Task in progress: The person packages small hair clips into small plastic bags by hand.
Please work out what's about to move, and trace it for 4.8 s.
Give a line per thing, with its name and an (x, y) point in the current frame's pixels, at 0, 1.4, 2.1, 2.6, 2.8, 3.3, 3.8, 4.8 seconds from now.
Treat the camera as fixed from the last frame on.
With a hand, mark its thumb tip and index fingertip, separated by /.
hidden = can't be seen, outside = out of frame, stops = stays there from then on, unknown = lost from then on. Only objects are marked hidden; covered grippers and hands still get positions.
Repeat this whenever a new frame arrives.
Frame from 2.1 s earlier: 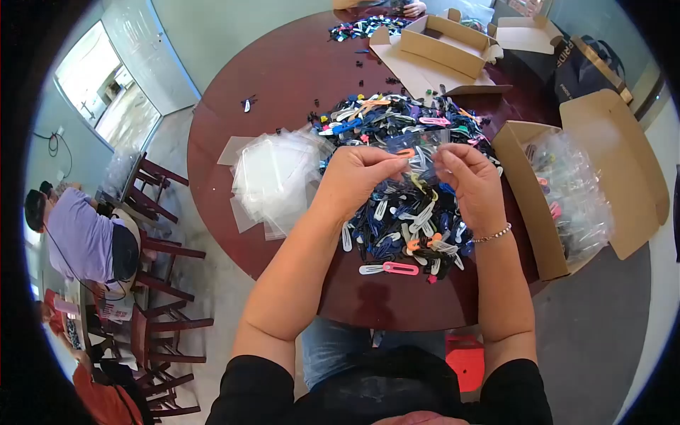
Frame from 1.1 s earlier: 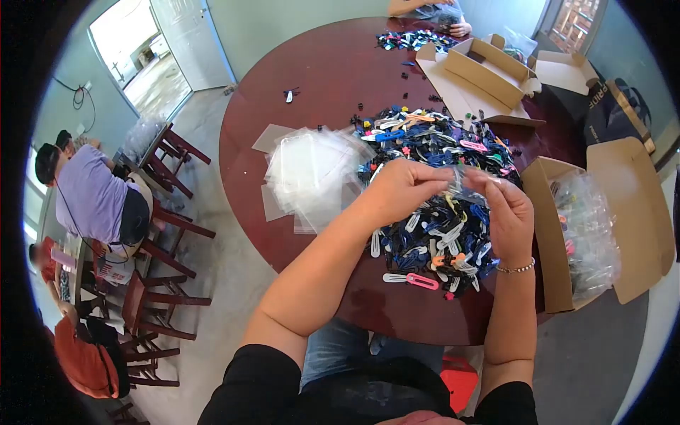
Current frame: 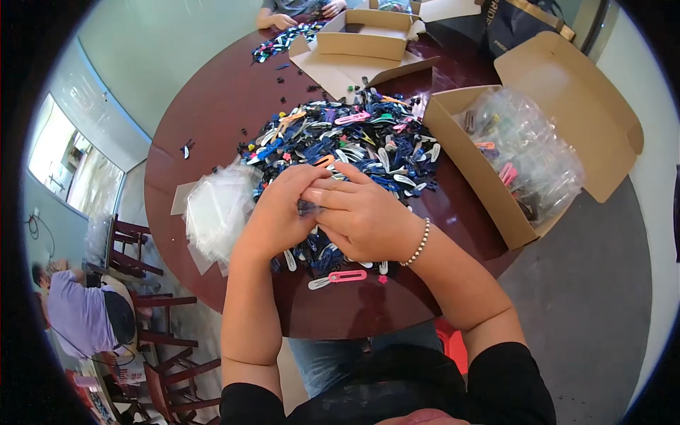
small clear plastic bag: (308, 207) (313, 211) (314, 209) (309, 173) (314, 172) (315, 179) (312, 178) (323, 184)
left hand: (316, 213)/(326, 171) (318, 216)/(328, 183) (325, 217)/(322, 192) (311, 187)/(295, 173) (311, 186)/(293, 170) (318, 190)/(304, 173) (314, 188)/(298, 167) (320, 198)/(313, 166)
right hand: (329, 224)/(322, 221) (318, 236)/(308, 221) (313, 227)/(303, 210) (356, 173)/(350, 162) (377, 209)/(379, 205) (365, 213)/(357, 194) (365, 175)/(358, 173) (347, 168)/(337, 158)

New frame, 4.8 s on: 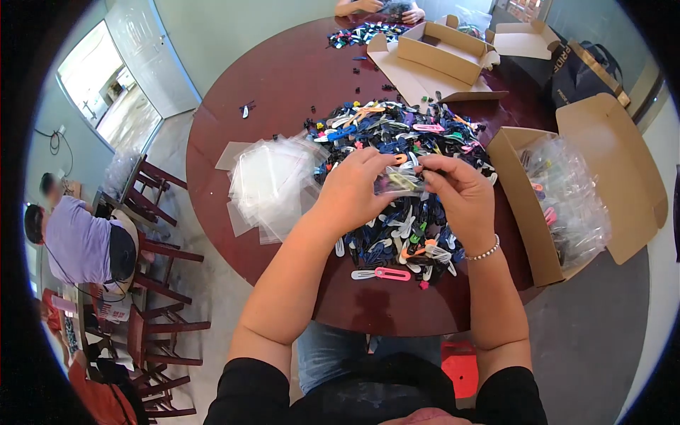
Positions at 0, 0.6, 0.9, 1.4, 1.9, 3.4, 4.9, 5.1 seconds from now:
small clear plastic bag: (402, 181) (402, 178) (403, 177) (403, 177) (388, 160) (407, 186) (408, 162) (413, 177)
left hand: (391, 193)/(394, 161) (396, 196)/(396, 161) (396, 197)/(395, 162) (397, 198)/(399, 162) (397, 178)/(389, 149) (409, 190)/(427, 182) (399, 176)/(416, 184) (407, 181)/(420, 181)
right hand: (431, 173)/(425, 161) (431, 175)/(423, 159) (425, 175)/(419, 158) (433, 171)/(428, 153) (454, 203)/(449, 196) (415, 191)/(422, 151) (424, 179)/(420, 163) (430, 174)/(426, 171)

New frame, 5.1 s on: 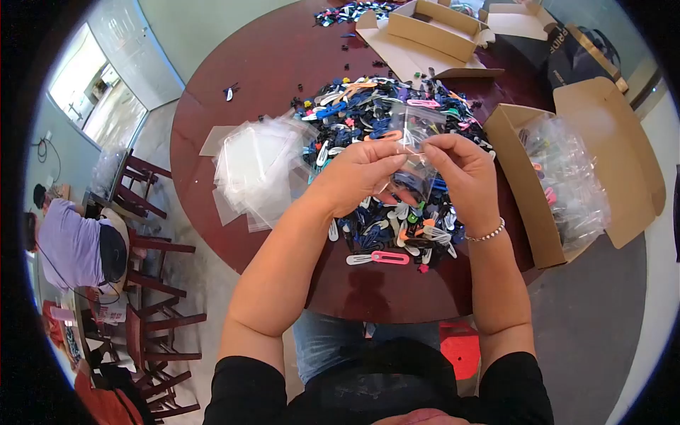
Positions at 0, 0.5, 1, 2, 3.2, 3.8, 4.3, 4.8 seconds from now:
small clear plastic bag: (410, 154) (434, 155) (549, 115) hidden hidden hidden hidden hidden
small clear plastic bag: hidden hidden hidden hidden (383, 162) (397, 166) (390, 177) (387, 169)
left hand: (404, 158)/(417, 158) (416, 179)/(423, 173) (410, 167)/(413, 159) (282, 90)/(295, 94) (380, 162)/(380, 161) (382, 170)/(389, 164) (395, 203)/(409, 163) (388, 202)/(389, 184)
right hand: (429, 150)/(424, 147) (442, 148)/(441, 140) (562, 98)/(560, 95) (318, 195)/(307, 184) (423, 160)/(399, 138) (406, 161)/(401, 151) (391, 201)/(392, 191) (390, 199)/(387, 185)

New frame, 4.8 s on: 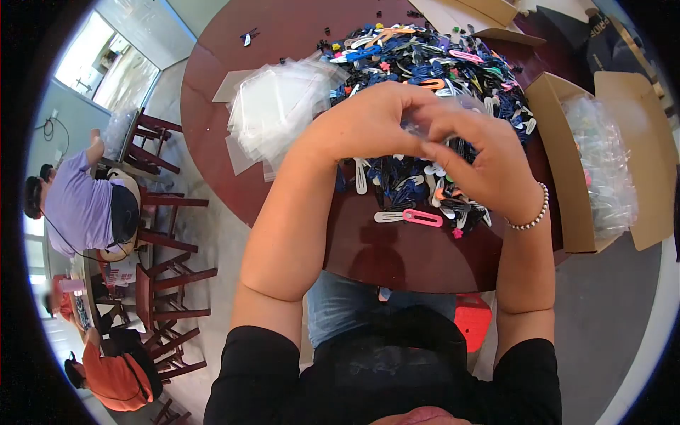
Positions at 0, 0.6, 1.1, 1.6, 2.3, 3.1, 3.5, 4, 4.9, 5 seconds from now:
small clear plastic bag: (433, 117) (407, 56) (408, 53) (414, 59) (446, 95) (397, 41) (401, 43) (433, 65) (420, 54) (419, 52)
dark blue snap hair clip: hidden hidden (446, 95) (464, 87) (453, 93) hidden hidden hidden hidden hidden
small black claw clip: hidden hidden hidden hidden hidden hidden hidden (494, 91) (422, 54) (421, 52)
left hand: (430, 155)/(433, 135) (416, 95)/(400, 71) (416, 95)/(400, 73) (417, 99)/(404, 80) (445, 145)/(456, 119) (422, 77)/(416, 68) (420, 76)/(418, 71) (441, 109)/(439, 93) (437, 91)/(433, 82) (435, 90)/(430, 81)
right hand: (435, 151)/(434, 135) (397, 164)/(370, 147) (444, 112)/(442, 110) (467, 91)/(460, 81) (478, 90)/(474, 76) (483, 165)/(491, 151) (481, 148)/(481, 133) (495, 98)/(490, 81) (505, 142)/(507, 135) (508, 155)/(515, 147)

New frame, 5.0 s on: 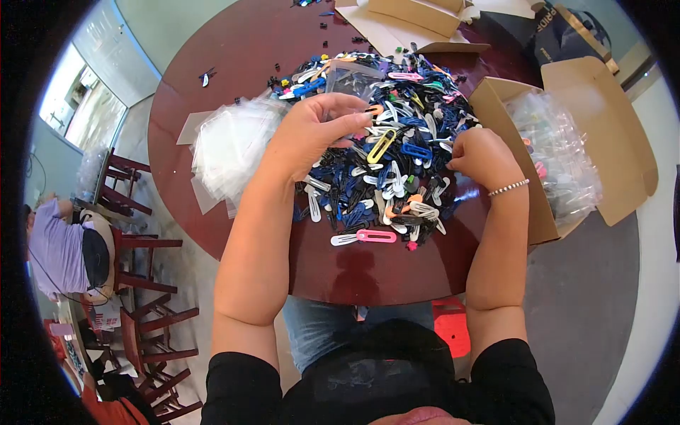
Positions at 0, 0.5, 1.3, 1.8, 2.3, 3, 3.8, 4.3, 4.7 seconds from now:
small clear plastic bag: (352, 83) (352, 83) (383, 108) (380, 116) (419, 103) (532, 112) hidden hidden hidden
small dark hair clip: hidden hidden (443, 141) (378, 106) hidden hidden hidden hidden hidden
left hand: (368, 117)/(365, 108) (367, 114)/(366, 110) (386, 143)/(381, 132) (384, 151)/(392, 134) (381, 133)/(386, 127) (380, 132)/(382, 123) (317, 80)/(325, 81) (320, 87)/(319, 88) (337, 97)/(334, 102)
right hand: (454, 164)/(460, 155) (454, 179)/(451, 172) (448, 158)/(449, 143) (389, 124)/(384, 102) (445, 93)/(446, 93) (537, 78)/(544, 79) (354, 167)/(349, 147) (270, 178)/(249, 164) (264, 202)/(251, 188)

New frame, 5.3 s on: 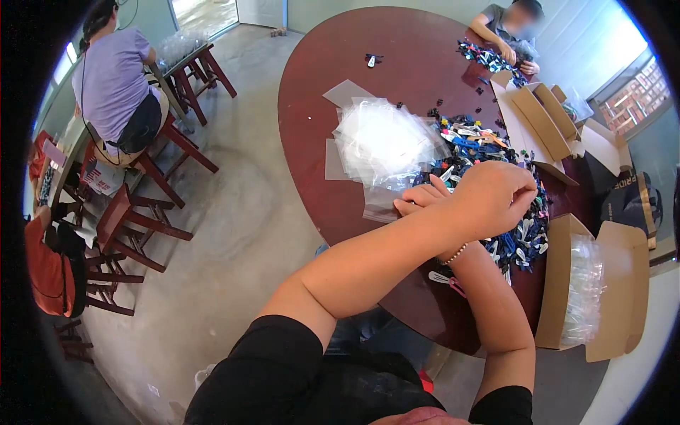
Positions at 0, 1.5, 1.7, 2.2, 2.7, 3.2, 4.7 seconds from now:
small clear plastic bag: (387, 202) (523, 213) (522, 218) (514, 227) (513, 236) (525, 241) (520, 221)
left hand: (531, 197)/(527, 196) (510, 218)/(505, 222) (510, 215)/(505, 217) (506, 222)/(505, 221) (495, 247)/(506, 239) (502, 265)/(517, 252) (503, 243)/(505, 229)
right hand: (404, 216)/(398, 204) (553, 222)/(548, 207) (551, 228)/(562, 220) (527, 235)/(533, 230) (507, 253)/(510, 246) (510, 259)/(514, 256) (494, 304)/(503, 301)

